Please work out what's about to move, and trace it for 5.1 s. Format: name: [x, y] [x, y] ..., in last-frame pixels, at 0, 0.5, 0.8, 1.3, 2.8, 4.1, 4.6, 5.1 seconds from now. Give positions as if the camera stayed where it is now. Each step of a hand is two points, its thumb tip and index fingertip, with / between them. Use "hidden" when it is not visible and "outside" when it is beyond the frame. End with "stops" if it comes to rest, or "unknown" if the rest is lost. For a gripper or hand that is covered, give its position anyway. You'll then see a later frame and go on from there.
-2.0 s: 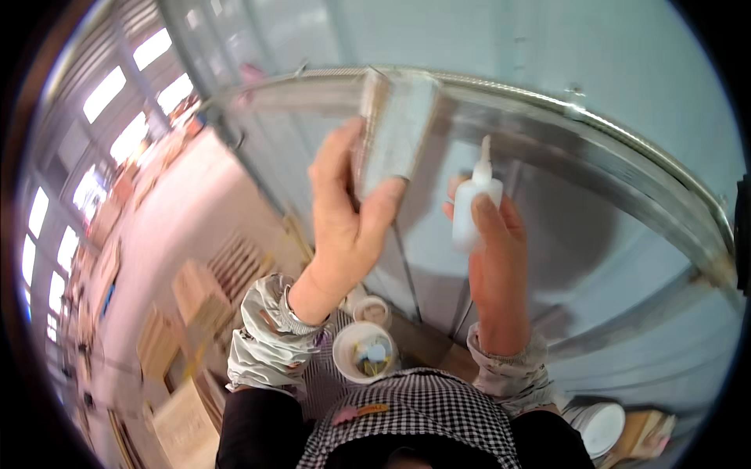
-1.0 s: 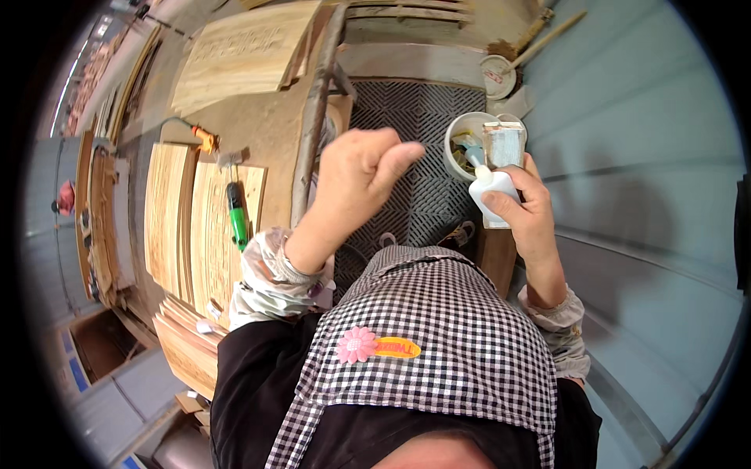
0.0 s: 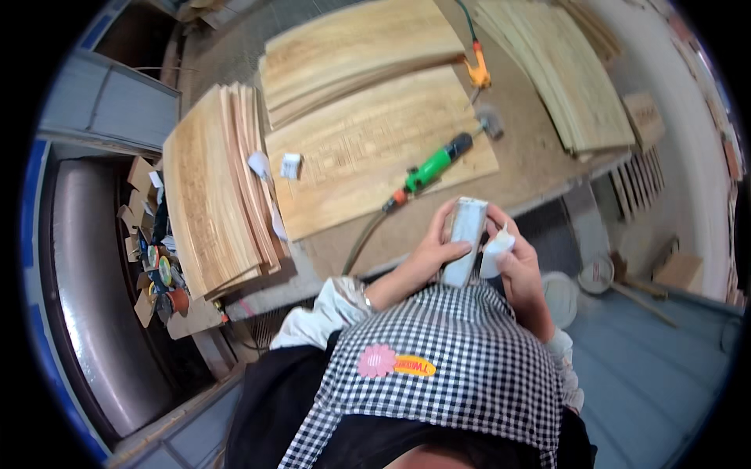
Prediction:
pale rectangular block: [465, 240] [396, 209] [383, 212] [330, 233] [299, 196] [172, 234] [166, 250] hidden
small white glue bottle: [496, 252] [507, 181] [496, 168] [446, 157] [454, 154] [383, 166] [361, 153] [368, 162]
left hand: [470, 245]/[464, 206] [391, 199]/[395, 196] [386, 206]/[382, 200] [332, 229]/[323, 223] [314, 214]/[283, 209] [174, 257]/[175, 243] [164, 266]/[169, 255] [154, 231]/[156, 226]
right hand: [497, 250]/[487, 213] [508, 174]/[492, 170] [495, 166]/[485, 162] [445, 164]/[437, 151] [453, 154]/[448, 143] [372, 163]/[378, 154] [352, 152]/[361, 144] [359, 161]/[368, 155]

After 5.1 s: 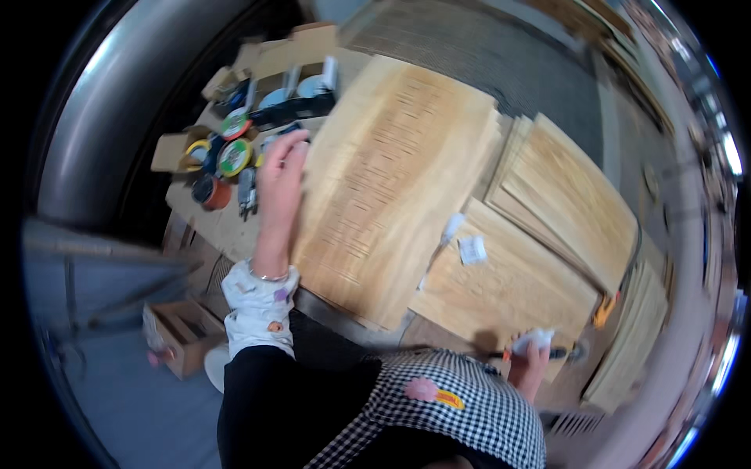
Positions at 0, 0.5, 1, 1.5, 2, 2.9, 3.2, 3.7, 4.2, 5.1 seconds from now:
small white glue bottle: [533, 342] [537, 369] [532, 365] [526, 363] [487, 333] [488, 335] [467, 323] [470, 320] [474, 328] [494, 326]
left hand: [301, 147]/[305, 140] [572, 425]/[652, 376] [526, 373]/[544, 346] [524, 374]/[537, 349] [490, 342]/[490, 327] [491, 341]/[494, 328] [471, 327]/[474, 313] [479, 323]/[482, 309] [476, 334]/[479, 316] [499, 323]/[500, 316]
right hand: [533, 341]/[533, 332] [538, 367]/[541, 355] [530, 371]/[536, 352] [524, 376]/[529, 357] [572, 363]/[574, 359] unknown

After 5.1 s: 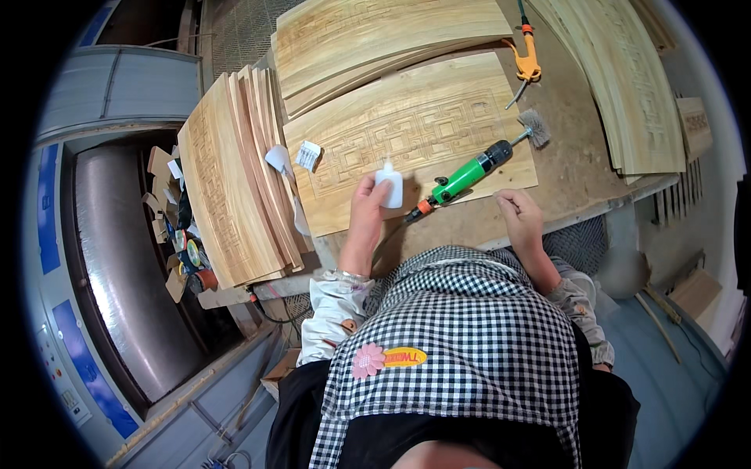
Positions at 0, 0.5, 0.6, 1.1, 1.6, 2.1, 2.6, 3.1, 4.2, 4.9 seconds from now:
small white glue bottle: [388, 188] [404, 169] [409, 173] [417, 169] [418, 170] [418, 168] [411, 152] [411, 138] [401, 125] [182, 229]
green rotary sander with brush head: [467, 176] [469, 186] [478, 199] [478, 200] [478, 200] [477, 198] [477, 199] [475, 198] [470, 200] [488, 188]
left hand: [386, 182]/[387, 174] [404, 163]/[403, 153] [412, 166]/[410, 156] [423, 164]/[419, 156] [423, 165]/[418, 157] [423, 165]/[419, 157] [415, 146]/[411, 139] [415, 132]/[410, 126] [403, 122]/[396, 105] [177, 232]/[173, 235]
right hand: [502, 199]/[500, 196] [480, 187]/[470, 171] [486, 195]/[477, 184] [488, 192]/[480, 188] [488, 192]/[480, 188] [489, 192]/[479, 187] [486, 192]/[479, 187] [486, 192]/[479, 187] [487, 189]/[480, 183] [516, 194]/[512, 162]

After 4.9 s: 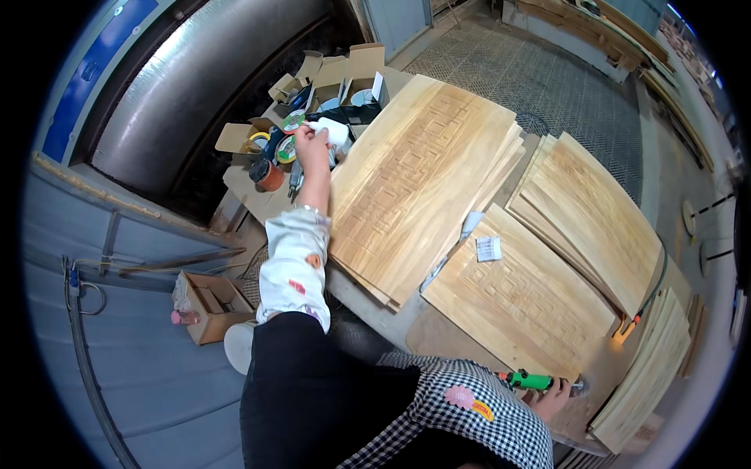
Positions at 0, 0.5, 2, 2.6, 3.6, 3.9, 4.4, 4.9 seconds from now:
small white glue bottle: [331, 132] [345, 144] hidden hidden hidden hidden hidden hidden
green rotary sander with brush head: [536, 381] [531, 390] [499, 399] [474, 401] [522, 384] [515, 386] [499, 377] [508, 375]
left hand: [324, 128]/[316, 123] [350, 143]/[345, 144] [497, 406]/[496, 401] [468, 414]/[464, 413] [515, 404]/[511, 394] [513, 398]/[508, 393] [497, 388]/[492, 393] [506, 383]/[501, 390]
right hand: [536, 394]/[556, 378] [539, 398]/[554, 392] [524, 384]/[529, 380] [484, 387]/[488, 381] [502, 379]/[505, 376] [499, 380]/[503, 377] [481, 365]/[483, 364] [493, 359]/[494, 359]

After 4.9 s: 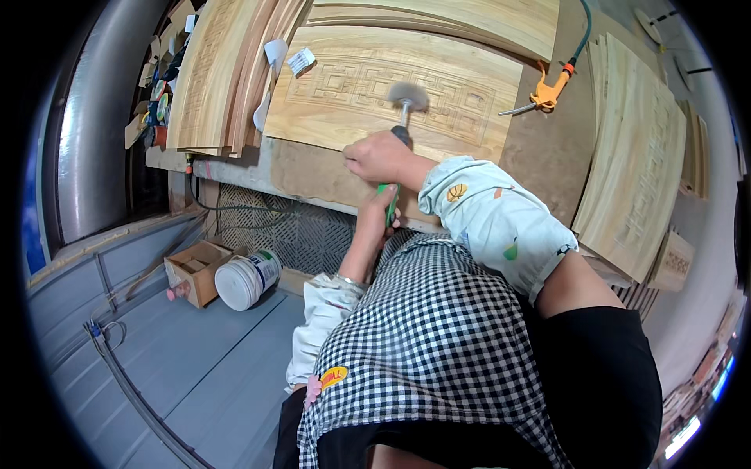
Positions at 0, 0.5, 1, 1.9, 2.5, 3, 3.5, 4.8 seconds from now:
green rotary sander with brush head: [392, 176] [391, 142] [398, 149] [412, 201] [408, 198] [408, 196] [409, 199] [397, 142]
left hand: [393, 186]/[400, 200] [395, 152]/[394, 164] [398, 158]/[397, 175] [415, 222]/[406, 205] [418, 223]/[414, 210] [410, 212]/[405, 206] [418, 219]/[413, 209] [401, 152]/[403, 162]
right hand: [352, 161]/[361, 163] [358, 127]/[363, 128] [357, 135]/[367, 137] [391, 208]/[397, 203] [382, 209]/[397, 204] [377, 198]/[390, 195] [382, 213]/[400, 206] [357, 125]/[368, 127]

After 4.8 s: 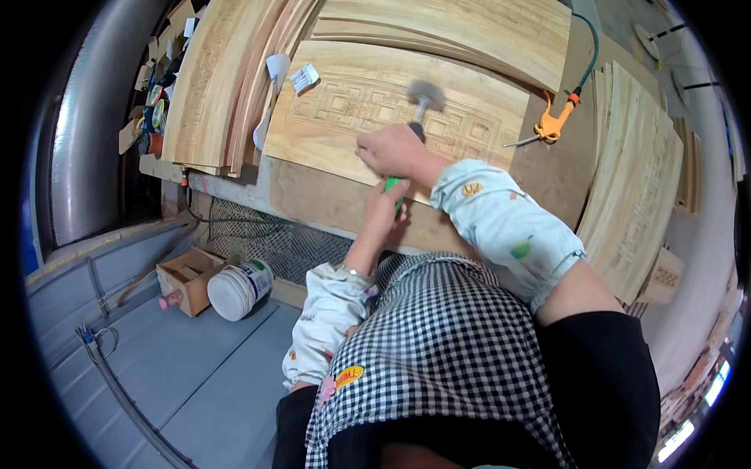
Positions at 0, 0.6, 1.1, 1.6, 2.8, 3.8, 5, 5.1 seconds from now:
green rotary sander with brush head: [400, 169] [398, 176] [401, 171] [397, 163] [409, 169] [402, 192] [395, 218] [393, 219]
left hand: [403, 179]/[404, 189] [400, 182]/[401, 190] [399, 173]/[405, 196] [403, 172]/[407, 185] [409, 175]/[411, 193] [402, 198]/[404, 215] [396, 228]/[397, 239] [395, 229]/[396, 240]
right hand: [360, 150]/[371, 152] [363, 152]/[373, 153] [364, 142]/[370, 140] [356, 141]/[363, 142] [372, 139]/[375, 141] [360, 161]/[368, 162] [356, 194]/[363, 193] [354, 194]/[359, 194]

